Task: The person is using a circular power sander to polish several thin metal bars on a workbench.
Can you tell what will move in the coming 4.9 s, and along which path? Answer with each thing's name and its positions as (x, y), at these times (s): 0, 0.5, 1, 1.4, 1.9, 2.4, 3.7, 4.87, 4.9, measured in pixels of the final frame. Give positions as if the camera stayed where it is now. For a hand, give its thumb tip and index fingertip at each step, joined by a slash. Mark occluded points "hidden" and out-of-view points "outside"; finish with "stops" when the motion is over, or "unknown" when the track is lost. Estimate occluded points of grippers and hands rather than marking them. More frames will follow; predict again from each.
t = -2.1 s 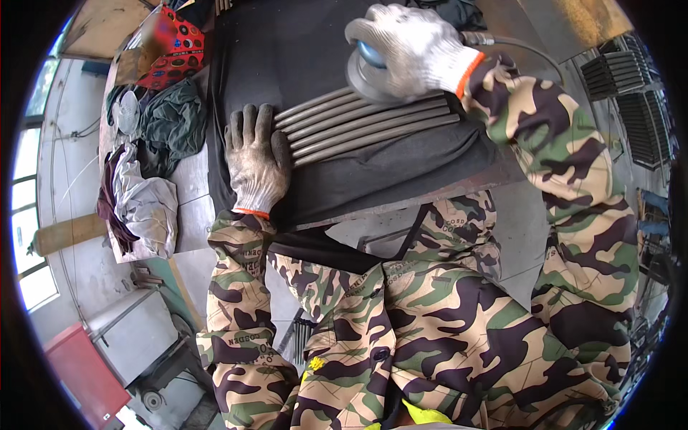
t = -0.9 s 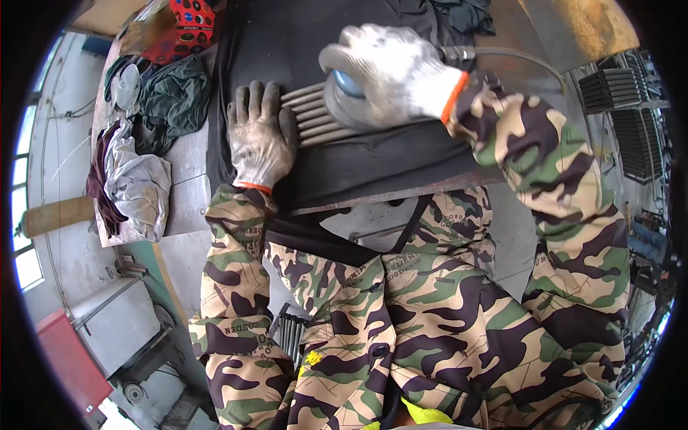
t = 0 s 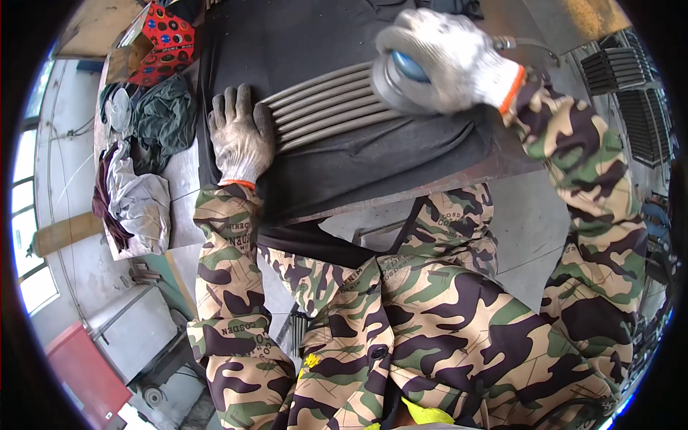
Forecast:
blue circular power sander: (406, 77) (406, 58) (416, 75) (361, 71) (342, 78) (327, 96) (503, 31) (505, 18) (505, 18)
blue-gray wiping rag: (457, 6) (457, 6) (457, 6) (457, 6) (457, 6) (457, 6) (457, 6) outside outside
left hand: (258, 105)/(243, 86) (268, 107)/(252, 84) (266, 99)/(248, 80) (268, 107)/(247, 87) (275, 99)/(255, 77) (268, 94)/(249, 73) (293, 160)/(248, 112) (300, 162)/(251, 110) (299, 162)/(250, 112)
right hand: (398, 73)/(386, 47) (404, 57)/(388, 29) (413, 68)/(399, 40) (354, 70)/(344, 42) (334, 77)/(322, 46) (316, 97)/(307, 67) (502, 22)/(501, 4) outside outside

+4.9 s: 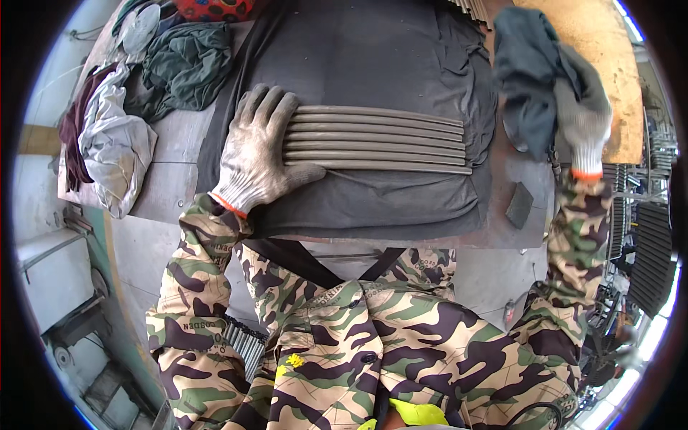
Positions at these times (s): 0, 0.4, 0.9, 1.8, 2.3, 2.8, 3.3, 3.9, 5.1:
bunch of thin metal bars: (368, 139) (368, 139) (368, 139) (368, 139) (368, 139) (368, 139) (368, 139) (368, 139) (385, 139)
blue-gray wiping rag: (529, 77) (366, 110) (398, 126) (432, 131) (341, 126) (293, 119) (503, 154) (407, 114) (491, 136)
left hand: (315, 167)/(291, 97) (327, 151)/(295, 81) (293, 133)/(292, 88) (326, 125)/(310, 78) (217, 97)/(256, 70) (206, 131)/(205, 89) (314, 117)/(315, 76) (298, 122)/(300, 82) (291, 138)/(295, 93)
right hand: (561, 80)/(558, 50) (333, 159)/(323, 118) (395, 144)/(390, 116) (429, 147)/(439, 112) (273, 169)/(263, 142) (311, 123)/(305, 90) (512, 150)/(522, 120) (406, 146)/(409, 116) (488, 141)/(496, 121)

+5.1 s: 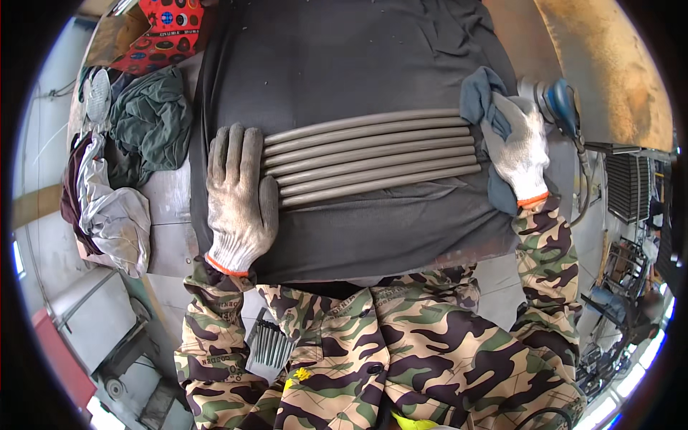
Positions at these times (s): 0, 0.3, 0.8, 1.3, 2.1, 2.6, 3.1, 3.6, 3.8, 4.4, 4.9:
bunch of thin metal bars: (360, 155) (359, 155) (355, 160) (355, 160) (355, 160) (355, 161) (350, 165) (345, 159) (357, 154) (353, 148) (355, 146)
blue-gray wiping rag: (487, 118) (492, 118) (238, 149) (417, 106) (491, 85) (491, 85) (491, 85) (491, 85) (491, 85) (491, 85) hidden
left hand: (262, 177)/(252, 131) (259, 179)/(245, 131) (261, 180)/(238, 160) (263, 183)/(250, 135) (261, 192)/(245, 144) (267, 193)/(247, 145) (264, 197)/(244, 148) (263, 198)/(257, 141) (274, 175)/(270, 140) (284, 178)/(279, 159) (302, 174)/(290, 155)
right hand: (486, 122)/(492, 97) (489, 121)/(497, 96) (246, 165)/(245, 123) (424, 111)/(422, 80) (471, 155)/(468, 110) (448, 175)/(441, 113) (444, 183)/(435, 118) (443, 170)/(422, 111) (447, 161)/(437, 116) (433, 153)/(418, 129) (431, 177)/(437, 122)

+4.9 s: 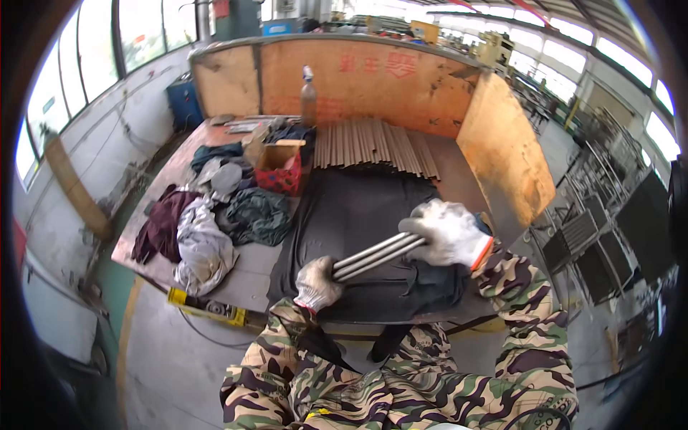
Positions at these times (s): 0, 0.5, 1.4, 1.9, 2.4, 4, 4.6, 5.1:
bunch of thin metal bars: (376, 255) (357, 235) (219, 260) outside outside hidden hidden hidden
blue-gray wiping rag: (445, 233) (445, 233) (445, 233) (445, 233) (445, 233) (445, 233) (445, 233) (447, 203)
left hand: (341, 279)/(336, 267) (340, 273)/(331, 261) (254, 334)/(243, 330) outside outside (272, 417)/(275, 419) (285, 281)/(277, 261) (306, 268)/(299, 241)
right hand: (408, 253)/(409, 233) (379, 187)/(388, 148) (471, 161)/(481, 139) (447, 185)/(440, 165) (404, 198)/(388, 185) (417, 246)/(411, 232) (432, 239)/(435, 230) (439, 191)/(442, 186)

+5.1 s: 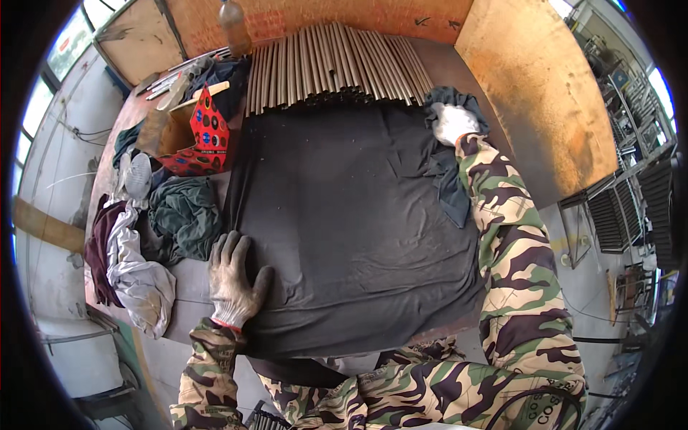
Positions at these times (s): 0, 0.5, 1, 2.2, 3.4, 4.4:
blue-gray wiping rag: (454, 145) (469, 159) stops
bunch of thin brownish metal bars: hidden hidden hidden (423, 71) (299, 140) (314, 234)
right hand: (436, 121)/(440, 112) (428, 90)/(443, 84) (425, 92)/(425, 95) (427, 90)/(426, 92) (332, 259)/(340, 220) (399, 237)/(385, 221)

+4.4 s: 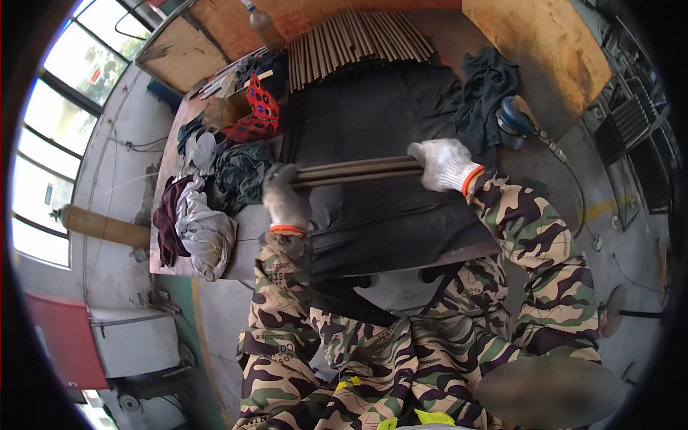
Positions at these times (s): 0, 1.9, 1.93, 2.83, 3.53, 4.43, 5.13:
blue circular power sander: (514, 120) (514, 120) (514, 120) (509, 121) (505, 116) (435, 154) (428, 142)
bunch of thin brownish metal bars: (355, 171) (381, 172) (382, 175) (385, 169) (381, 172) stops
left hand: (293, 168)/(290, 161) (347, 201)/(322, 157) (345, 205)/(323, 159) (336, 193)/(315, 152) (350, 174)/(334, 151) (354, 160)/(334, 138) (350, 168)/(330, 144)
right hand: (428, 171)/(416, 160) (421, 174)/(421, 129) (421, 173)/(421, 131) (512, 137)/(516, 115) (501, 102)/(505, 80) (427, 147)/(429, 130) (430, 142)/(426, 126)

